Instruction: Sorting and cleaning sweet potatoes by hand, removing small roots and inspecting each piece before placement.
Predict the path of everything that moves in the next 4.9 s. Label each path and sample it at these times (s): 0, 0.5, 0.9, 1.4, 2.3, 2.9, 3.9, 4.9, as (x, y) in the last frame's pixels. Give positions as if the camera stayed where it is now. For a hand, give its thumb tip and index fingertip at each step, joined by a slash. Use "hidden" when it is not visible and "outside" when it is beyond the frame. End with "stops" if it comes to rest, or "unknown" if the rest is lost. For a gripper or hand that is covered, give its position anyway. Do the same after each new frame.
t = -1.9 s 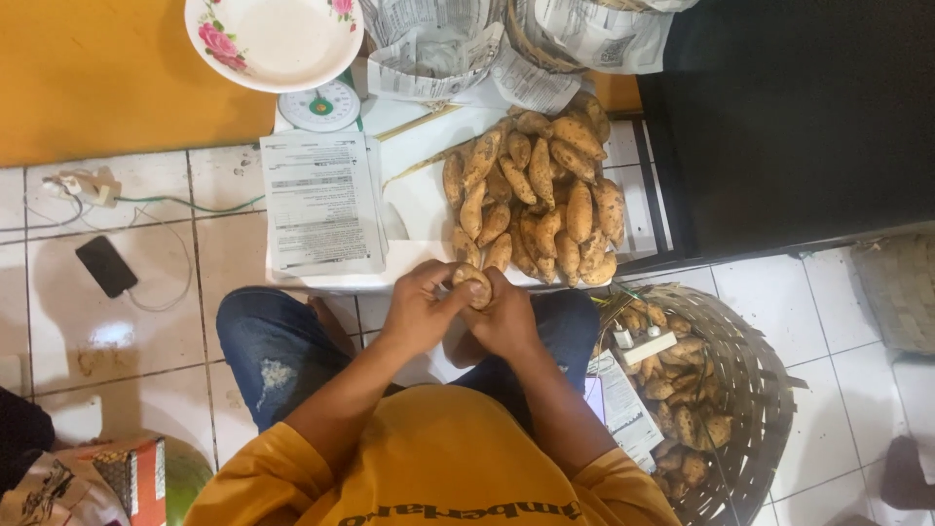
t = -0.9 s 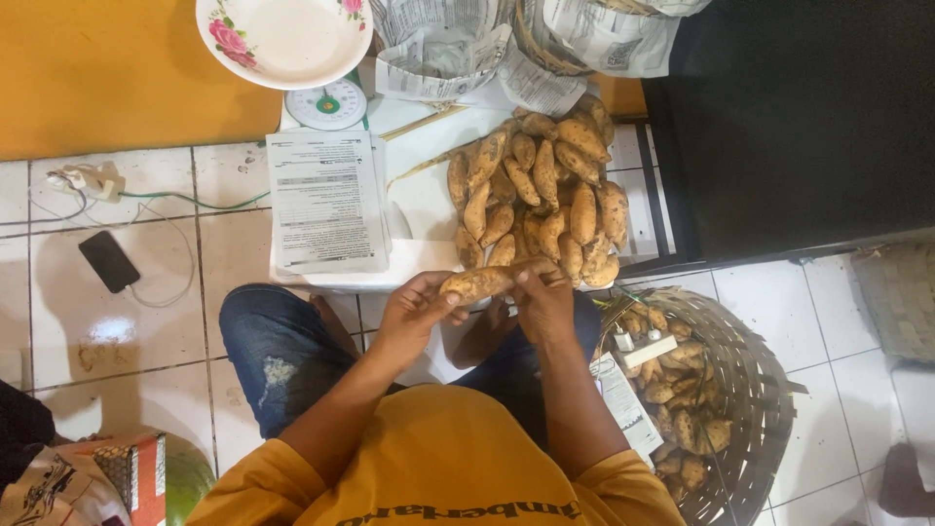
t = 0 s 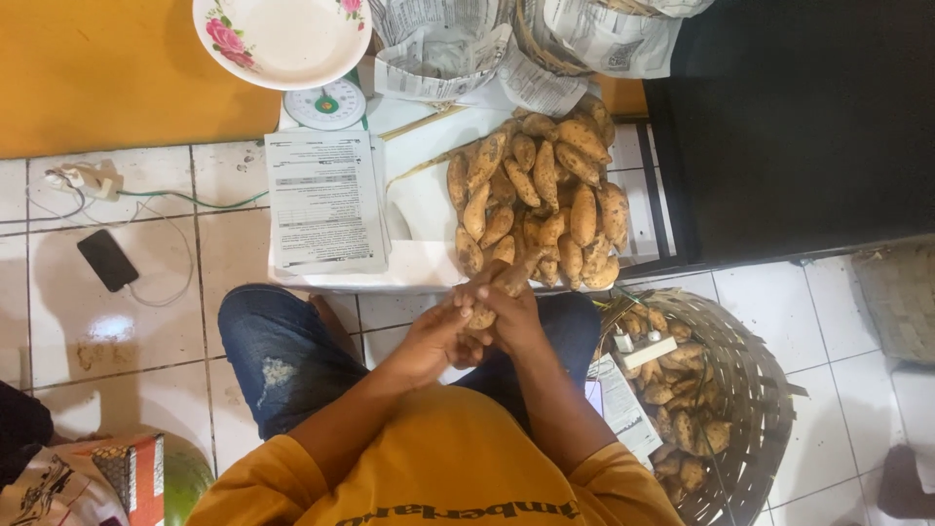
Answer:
long tapered sweet potato: (489, 300) (470, 283) (461, 277) (492, 274) (486, 290) (477, 278) (475, 270) (482, 275)
left hand: (472, 306)/(478, 310) (478, 289)/(469, 269) (438, 266)/(438, 256) (466, 304)/(469, 302) (480, 319)/(484, 332) (483, 290)/(468, 260) (462, 290)/(453, 276) (475, 306)/(459, 289)
right hand: (473, 287)/(479, 287) (464, 295)/(473, 290) (467, 303)/(473, 268) (508, 261)/(513, 247) (490, 266)/(484, 259) (461, 300)/(483, 241) (508, 245)/(500, 240) (498, 249)/(489, 252)

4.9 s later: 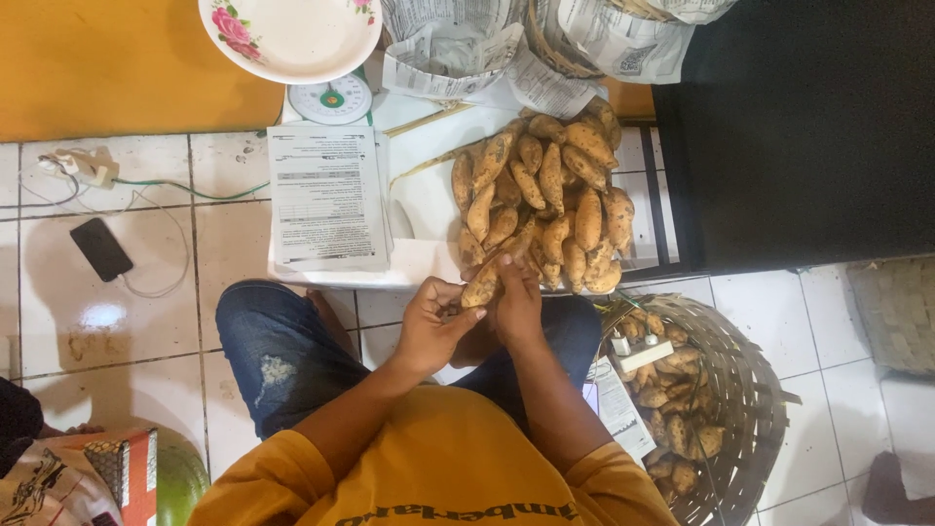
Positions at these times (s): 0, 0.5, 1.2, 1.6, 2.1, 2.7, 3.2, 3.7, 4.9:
long tapered sweet potato: (488, 279) (491, 293) (483, 276) (465, 277) (490, 266) (471, 274) (451, 258) (490, 270) (484, 271)
left hand: (480, 310)/(464, 292) (475, 313)/(469, 302) (471, 285)/(460, 264) (443, 258)/(443, 250) (477, 303)/(475, 296) (474, 273)/(471, 251) (439, 255)/(433, 241) (466, 285)/(460, 280) (442, 258)/(445, 261)
right hand: (506, 253)/(497, 256) (522, 239)/(511, 264) (465, 286)/(474, 283) (461, 298)/(466, 264) (499, 254)/(503, 235) (487, 269)/(474, 244) (485, 282)/(486, 266) (493, 251)/(490, 251) (474, 285)/(491, 258)

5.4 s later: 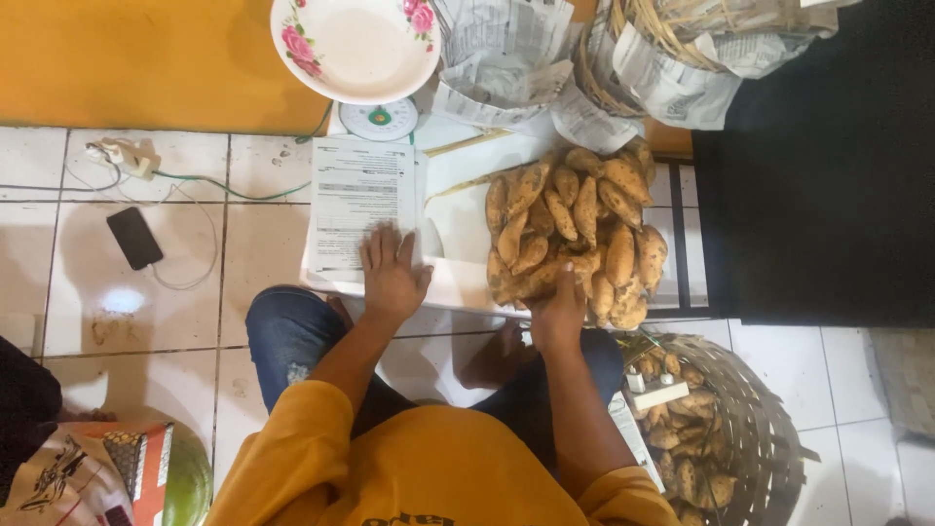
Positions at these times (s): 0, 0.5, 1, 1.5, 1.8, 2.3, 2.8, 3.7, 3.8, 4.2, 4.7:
long tapered sweet potato: (557, 273) (479, 131) (374, 7) (362, 0) (380, 24) stops
short plump sweet potato: (498, 278) (498, 278) (498, 278) (498, 278) (498, 278) (498, 278) (493, 265) (516, 321) (514, 325) (507, 332) (507, 320)
left hand: (430, 268)/(413, 239) (430, 259)/(406, 219) (427, 257)/(402, 217) (431, 259)/(406, 219) (431, 262)/(409, 222) (427, 264)/(402, 225) (421, 268)/(407, 235) (508, 324)/(506, 326) (513, 328)/(516, 331) (503, 305)/(510, 339) (492, 313)/(514, 312)
right hand: (567, 267)/(560, 273) (453, 153)/(478, 120) (376, 28)/outside (375, 19)/outside (436, 75)/(435, 50) (483, 289)/(504, 264) (485, 285)/(504, 257) (543, 314)/(538, 288) (549, 311)/(538, 291) (546, 300)/(520, 300) (516, 319)/(521, 276)

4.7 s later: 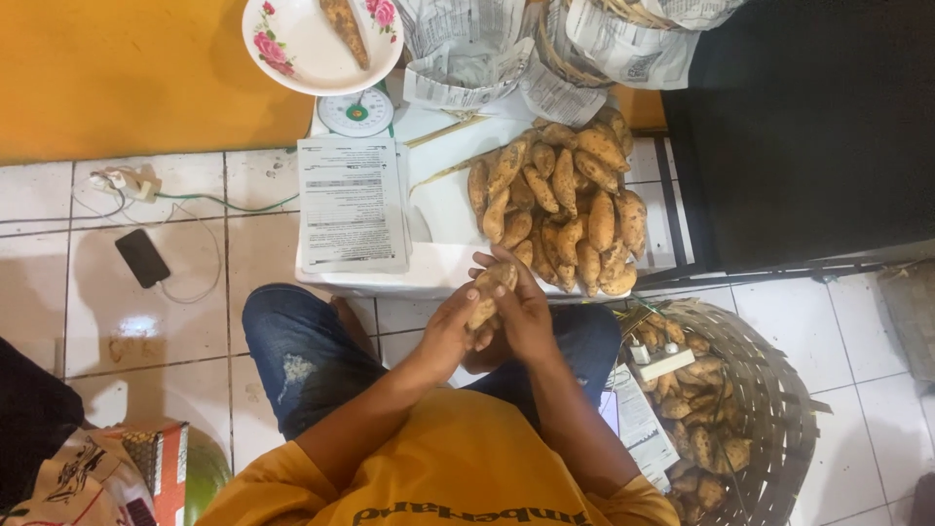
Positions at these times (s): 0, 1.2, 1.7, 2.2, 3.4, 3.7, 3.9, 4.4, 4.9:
left hand: (473, 287)/(496, 285) (480, 283)/(476, 265) (494, 303)/(489, 284) (488, 295)/(503, 300) (484, 298)/(500, 306) (474, 289)/(501, 305) (471, 287)/(502, 302) (477, 287)/(490, 301) (476, 281)/(492, 304)
right hand: (495, 289)/(498, 248) (494, 307)/(510, 267) (517, 279)/(509, 273) (519, 277)/(498, 263) (513, 280)/(507, 265) (504, 287)/(502, 267) (498, 293)/(496, 270) (509, 281)/(497, 269) (492, 292)/(488, 277)

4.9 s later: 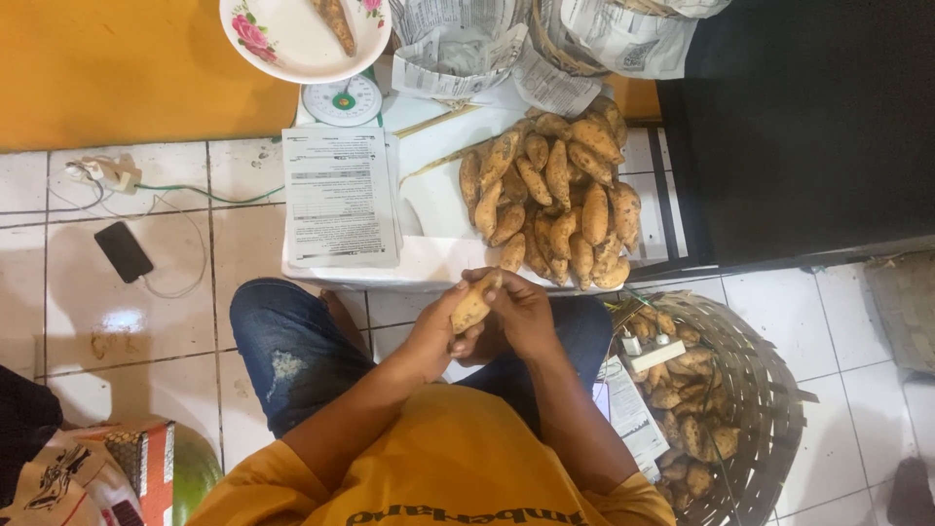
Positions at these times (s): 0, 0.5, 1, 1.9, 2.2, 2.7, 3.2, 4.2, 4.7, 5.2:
left hand: (467, 277)/(483, 300) (464, 275)/(487, 303) (470, 275)/(465, 277) (450, 276)/(477, 310) (460, 285)/(489, 314) (463, 278)/(479, 314) (481, 289)/(495, 300) (466, 279)/(481, 320) (473, 288)/(484, 327) (468, 288)/(476, 318)
right hand: (483, 288)/(478, 273) (467, 313)/(470, 287) (484, 289)/(486, 274) (462, 301)/(459, 282) (477, 275)/(466, 293) (463, 297)/(478, 256) (494, 261)/(468, 276) (466, 290)/(478, 266) (500, 260)/(483, 280) (466, 284)/(494, 241)

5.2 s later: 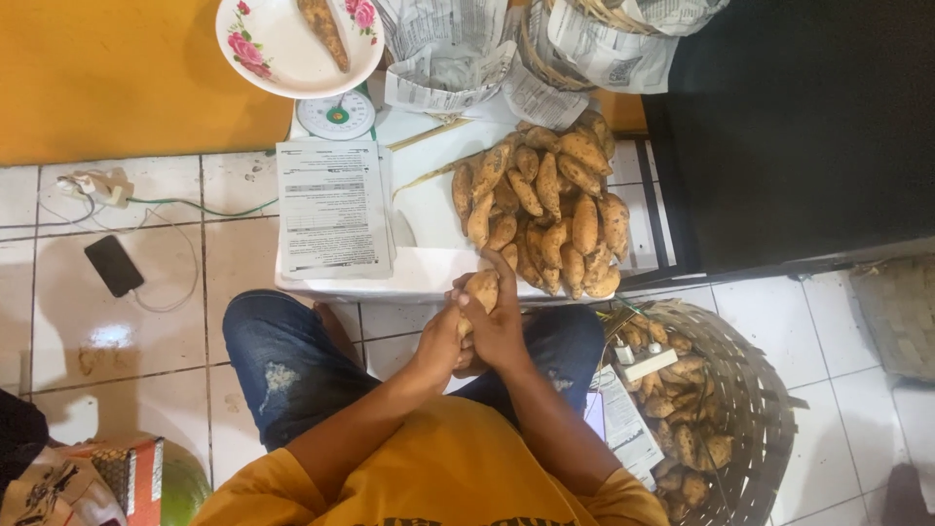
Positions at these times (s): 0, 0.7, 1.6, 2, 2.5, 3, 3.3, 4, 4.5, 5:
left hand: (464, 296)/(472, 327) (466, 294)/(477, 328) (460, 289)/(483, 307) (474, 299)/(479, 295) (462, 295)/(480, 301) (463, 296)/(484, 308) (453, 290)/(480, 315) (466, 290)/(480, 301) (469, 296)/(488, 293) (469, 301)/(488, 311)
right hand: (462, 293)/(489, 250) (495, 272)/(466, 274) (504, 280)/(493, 260) (491, 278)/(491, 255) (471, 308)/(488, 256) (495, 275)/(488, 262) (473, 303)/(475, 264) (487, 278)/(480, 266) (483, 293)/(490, 259) (498, 292)/(490, 260)

